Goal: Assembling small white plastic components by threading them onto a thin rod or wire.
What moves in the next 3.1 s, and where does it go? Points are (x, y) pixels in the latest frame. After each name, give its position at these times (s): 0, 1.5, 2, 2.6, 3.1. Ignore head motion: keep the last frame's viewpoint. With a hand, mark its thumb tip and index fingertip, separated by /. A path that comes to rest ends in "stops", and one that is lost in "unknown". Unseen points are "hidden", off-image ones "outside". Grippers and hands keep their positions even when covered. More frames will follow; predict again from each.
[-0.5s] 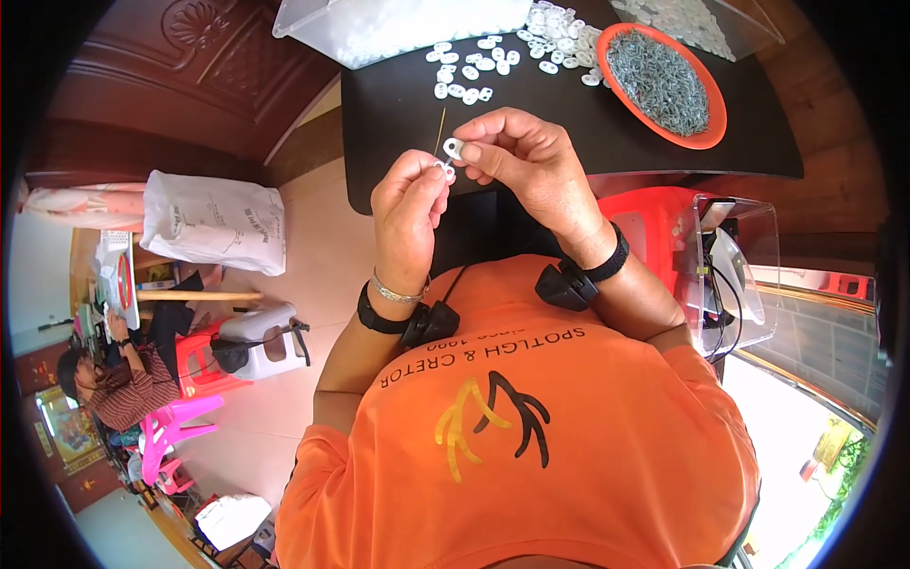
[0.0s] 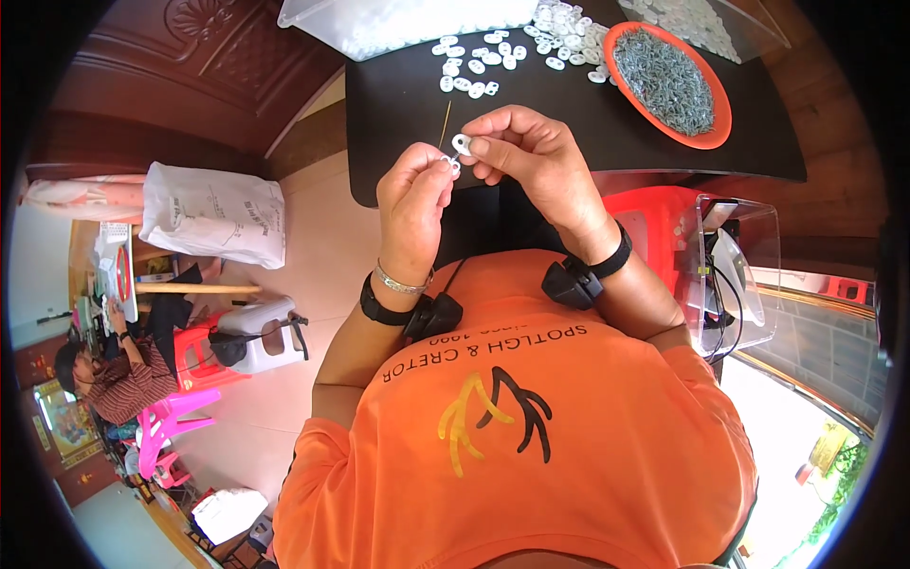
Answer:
right hand: (477, 143)/(467, 134) (479, 151)/(470, 142) (470, 168)/(463, 149) (473, 185)/(472, 149) (471, 190)/(468, 149)

